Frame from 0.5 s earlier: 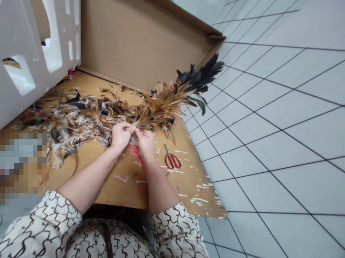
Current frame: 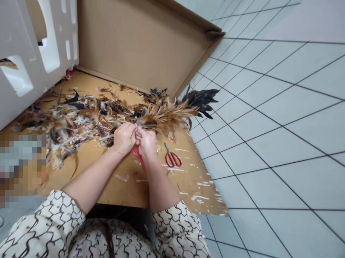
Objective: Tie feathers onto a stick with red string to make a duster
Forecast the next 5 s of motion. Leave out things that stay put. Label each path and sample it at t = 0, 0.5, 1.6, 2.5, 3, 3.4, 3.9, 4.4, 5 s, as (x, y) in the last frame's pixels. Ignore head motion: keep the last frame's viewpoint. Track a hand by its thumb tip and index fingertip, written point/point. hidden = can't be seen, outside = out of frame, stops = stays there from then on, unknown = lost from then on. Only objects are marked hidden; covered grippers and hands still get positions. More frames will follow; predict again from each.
brown and black feather duster: (170, 113) (174, 111) (176, 105) (159, 102) (153, 102) (157, 102) (160, 99) (161, 96) (155, 93)
loose brown feather: hidden hidden hidden hidden hidden hidden (112, 133) (133, 129) (129, 132)
left hand: (134, 128)/(138, 129) (140, 135)/(146, 130) unknown
right hand: (135, 125)/(142, 136) (142, 121)/(146, 134) (147, 124)/(151, 136) (133, 125)/(141, 136) (130, 126)/(138, 136) (131, 126)/(137, 134) (134, 126)/(134, 129) (133, 133)/(142, 140) (129, 135)/(140, 142)

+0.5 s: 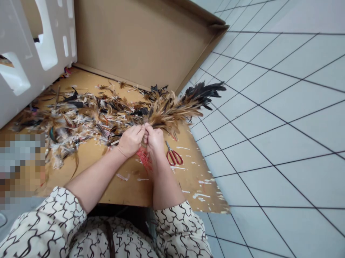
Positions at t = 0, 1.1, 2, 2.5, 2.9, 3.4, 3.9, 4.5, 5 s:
brown and black feather duster: (176, 109) (178, 102) (160, 100) (154, 100) (158, 100) (161, 96) (163, 93) (156, 90) (163, 99)
loose brown feather: hidden hidden hidden hidden hidden (112, 132) (134, 128) (130, 131) hidden
right hand: (143, 119)/(147, 132) (148, 123)/(152, 135) (133, 124)/(142, 135) (130, 124)/(139, 134) (132, 125)/(138, 133) (135, 125)/(135, 128) (134, 133)/(142, 139) (129, 134)/(141, 141) (129, 134)/(139, 144)

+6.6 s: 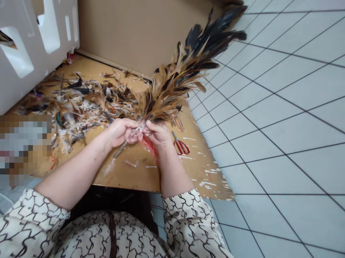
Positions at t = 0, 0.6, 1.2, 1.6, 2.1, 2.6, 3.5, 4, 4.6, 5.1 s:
brown and black feather duster: (177, 77) (178, 81) (180, 75) (153, 65) (183, 76) (183, 98) (179, 120) (178, 134) (187, 112) (192, 66)
red binding string: hidden hidden hidden (135, 122) (134, 118) (139, 122) (139, 118) (186, 148) (233, 146) (176, 164)
left hand: (140, 126)/(145, 131) (142, 126)/(149, 131) (144, 127)/(145, 131) (133, 115)/(134, 120) (131, 118)/(134, 122) (134, 128)/(136, 123) (137, 130)/(141, 124) (136, 130)/(137, 130) (128, 120)/(126, 125) (140, 119)/(129, 125)
right hand: (144, 120)/(143, 128) (150, 123)/(150, 131) (146, 123)/(147, 129) (135, 114)/(137, 121) (134, 120)/(134, 126) (138, 120)/(138, 124) (140, 118)/(139, 123) (168, 117)/(173, 119) (209, 145)/(214, 148) (157, 133)/(154, 125)

